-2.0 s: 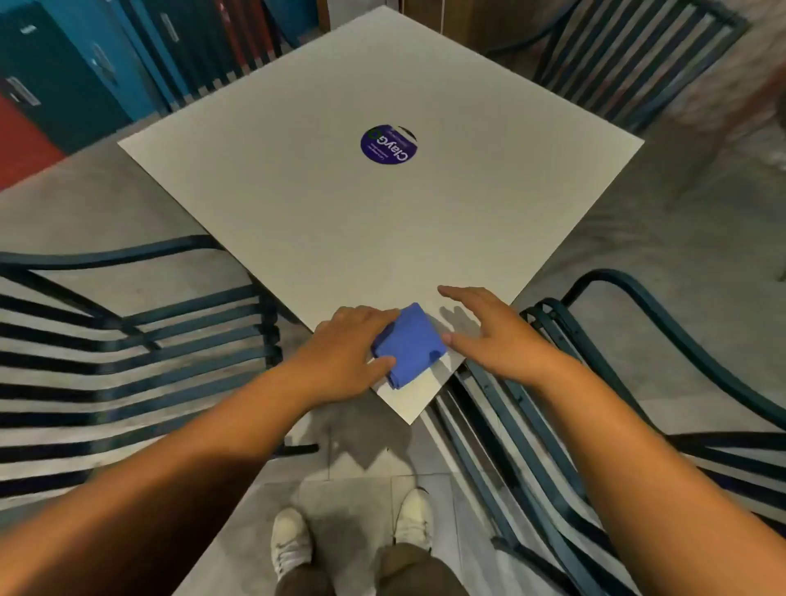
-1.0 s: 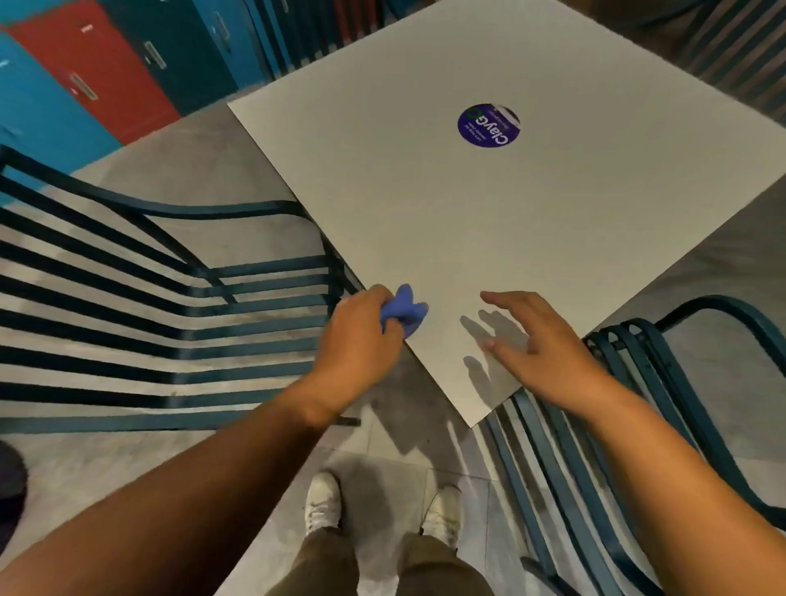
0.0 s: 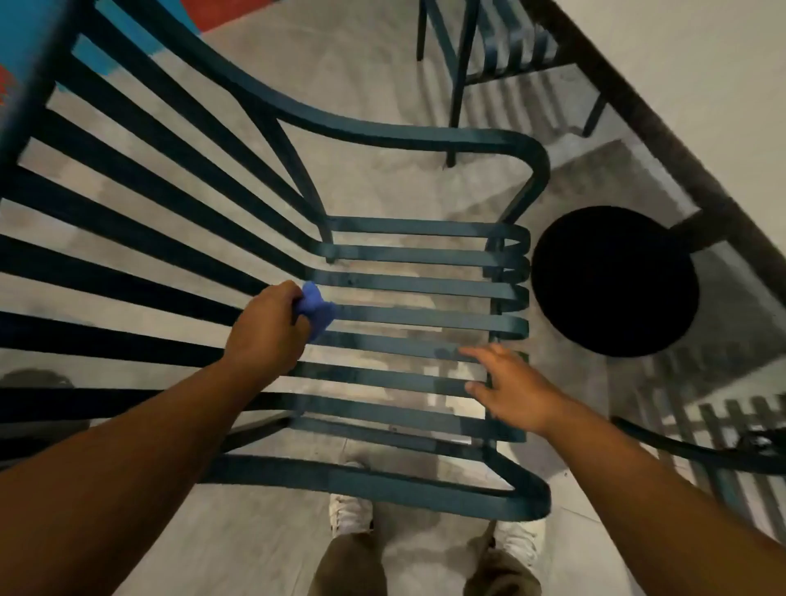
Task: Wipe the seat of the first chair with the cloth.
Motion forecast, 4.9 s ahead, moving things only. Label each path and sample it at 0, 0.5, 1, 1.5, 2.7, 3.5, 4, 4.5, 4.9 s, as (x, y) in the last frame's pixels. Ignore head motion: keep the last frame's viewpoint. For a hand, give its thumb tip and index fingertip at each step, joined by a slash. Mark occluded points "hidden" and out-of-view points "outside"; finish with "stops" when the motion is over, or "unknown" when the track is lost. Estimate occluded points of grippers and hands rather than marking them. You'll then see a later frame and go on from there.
blue cleaning cloth: (314, 310) (329, 355) (354, 374) (324, 369) (357, 410) (335, 325) (379, 343) (390, 334) (340, 298)
left hand: (308, 316)/(309, 309) (318, 366)/(326, 361) (348, 379)/(350, 387) (319, 380)/(325, 379) (349, 417)/(349, 419) (330, 339)/(335, 338) (378, 356)/(383, 355) (387, 347)/(384, 341) (343, 313)/(343, 300)
right hand: (466, 382)/(459, 348) (438, 389)/(455, 392) (429, 386)/(463, 396) (426, 386)/(458, 394) (426, 385)/(455, 396) (428, 352)/(443, 355) (426, 350)/(442, 353) (427, 351)/(438, 351) (432, 319)/(440, 311)

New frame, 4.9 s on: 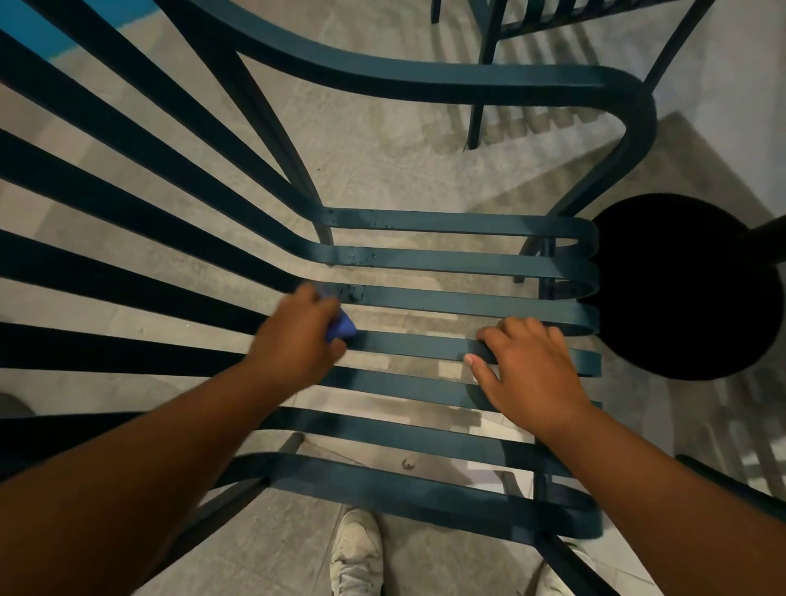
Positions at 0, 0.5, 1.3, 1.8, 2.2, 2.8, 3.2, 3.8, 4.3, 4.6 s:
blue cleaning cloth: (339, 322) (339, 328) (337, 286) (357, 281) (391, 286) (409, 234) (396, 234) (365, 197) (363, 205) (421, 209)
left hand: (344, 342)/(343, 325) (358, 346)/(343, 333) (332, 253)/(317, 262) (375, 287)/(343, 272) (395, 285)/(372, 283) (412, 226)/(392, 237) (399, 229)/(381, 239) (370, 192)/(350, 203) (375, 208)/(350, 207) (424, 208)/(405, 208)
right hand: (470, 353)/(478, 338) (468, 349)/(480, 350) (477, 309)/(486, 288) (470, 310)/(482, 299) (469, 309)/(480, 298) (483, 256)/(492, 263) (477, 253)/(486, 268) (485, 218)/(486, 217) stops

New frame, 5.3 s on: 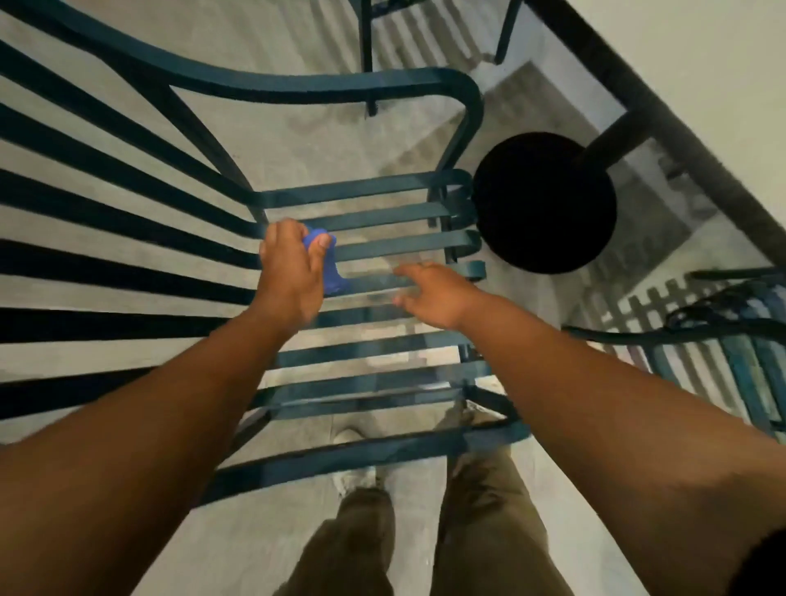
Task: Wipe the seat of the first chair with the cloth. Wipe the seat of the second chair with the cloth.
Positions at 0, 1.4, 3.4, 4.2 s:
blue cleaning cloth: (325, 262) outside (763, 356) (784, 413)
left hand: (322, 236)/(315, 238) outside (744, 390)/(753, 384) outside/(784, 444)
right hand: (393, 300)/(395, 271) outside outside/(781, 449) outside/(783, 452)

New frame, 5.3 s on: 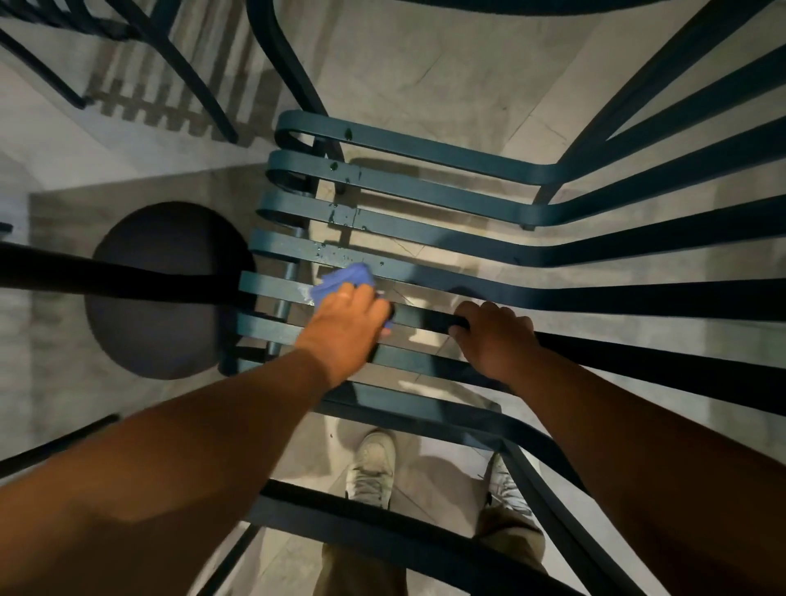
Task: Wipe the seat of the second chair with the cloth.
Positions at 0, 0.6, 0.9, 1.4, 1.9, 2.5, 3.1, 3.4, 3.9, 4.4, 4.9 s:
blue cleaning cloth: (345, 285) (327, 271) (289, 237) (277, 236) (408, 217) (361, 198) (487, 218) (306, 183) (307, 150) (324, 147) (367, 107)
left hand: (373, 336)/(379, 314) (325, 263)/(317, 268) (336, 229)/(320, 228) (324, 254)/(310, 249) (415, 215)/(407, 223) (419, 217)/(402, 217) (515, 259)/(516, 258) (350, 202)/(346, 202) (377, 150)/(367, 150) (381, 166)/(368, 170) (371, 95)/(364, 114)
right hand: (450, 323)/(460, 316) (442, 281)/(454, 265) (446, 279)/(461, 283) (446, 278)/(459, 285) (446, 279)/(460, 288) (448, 274)/(469, 287) (450, 294)/(461, 294) (455, 264)/(468, 256) (464, 204)/(482, 199) (458, 202)/(478, 206) (457, 204)/(479, 207)

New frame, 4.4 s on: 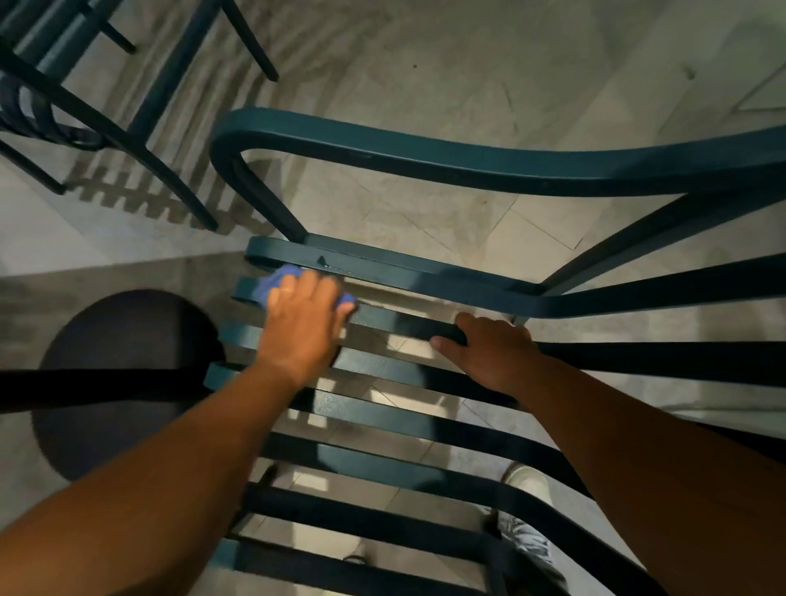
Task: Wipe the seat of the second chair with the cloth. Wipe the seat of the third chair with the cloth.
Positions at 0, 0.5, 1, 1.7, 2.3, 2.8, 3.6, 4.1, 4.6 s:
blue cleaning cloth: (286, 283) (334, 240) (333, 255) (411, 371) hidden hidden hidden outside outside
left hand: (348, 301)/(336, 302) (339, 231)/(332, 246) (346, 261)/(329, 265) (382, 327)/(378, 357) unknown
right hand: (433, 336)/(457, 330) (433, 337)/(458, 331) (431, 337)/(459, 327) (434, 354)/(439, 345) outside unknown

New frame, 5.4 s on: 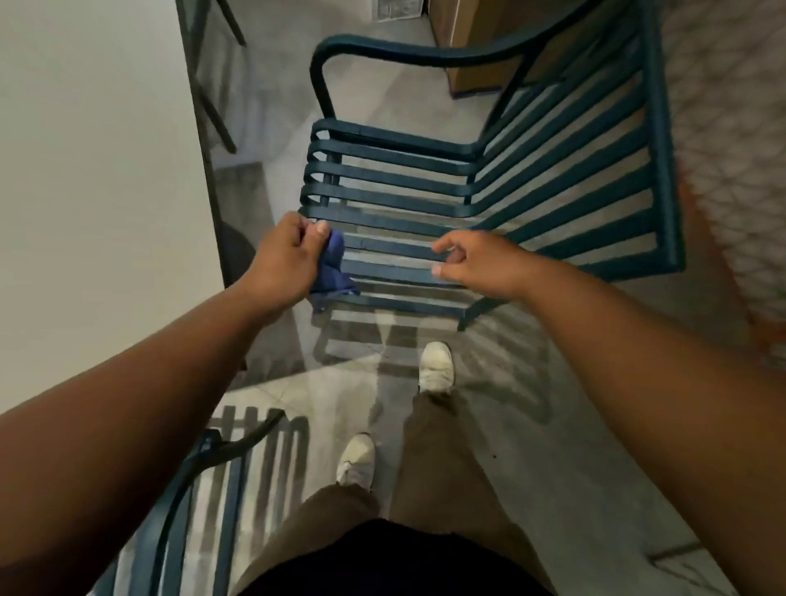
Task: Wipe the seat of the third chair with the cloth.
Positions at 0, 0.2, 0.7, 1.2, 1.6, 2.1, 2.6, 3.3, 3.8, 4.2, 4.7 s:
blue cleaning cloth: (332, 267) (335, 216) hidden hidden hidden (383, 265) (345, 237) (332, 233) (314, 218) (358, 219) (330, 211)
left hand: (323, 219)/(323, 239) (326, 177)/(324, 196) (342, 220)/(334, 223) (362, 257)/(358, 248) (352, 268)/(354, 258) (397, 252)/(391, 249) (357, 231)/(347, 228) (346, 229)/(340, 220) (303, 192)/(296, 195) (405, 214)/(396, 215) (377, 198)/(366, 204)
right hand: (428, 269)/(430, 250) (420, 230)/(422, 220) (411, 261)/(413, 260) (400, 270)/(411, 280) (399, 270)/(411, 279) (403, 265)/(411, 274) (409, 247)/(417, 255) (408, 247)/(419, 255) (420, 227)/(427, 230) stops

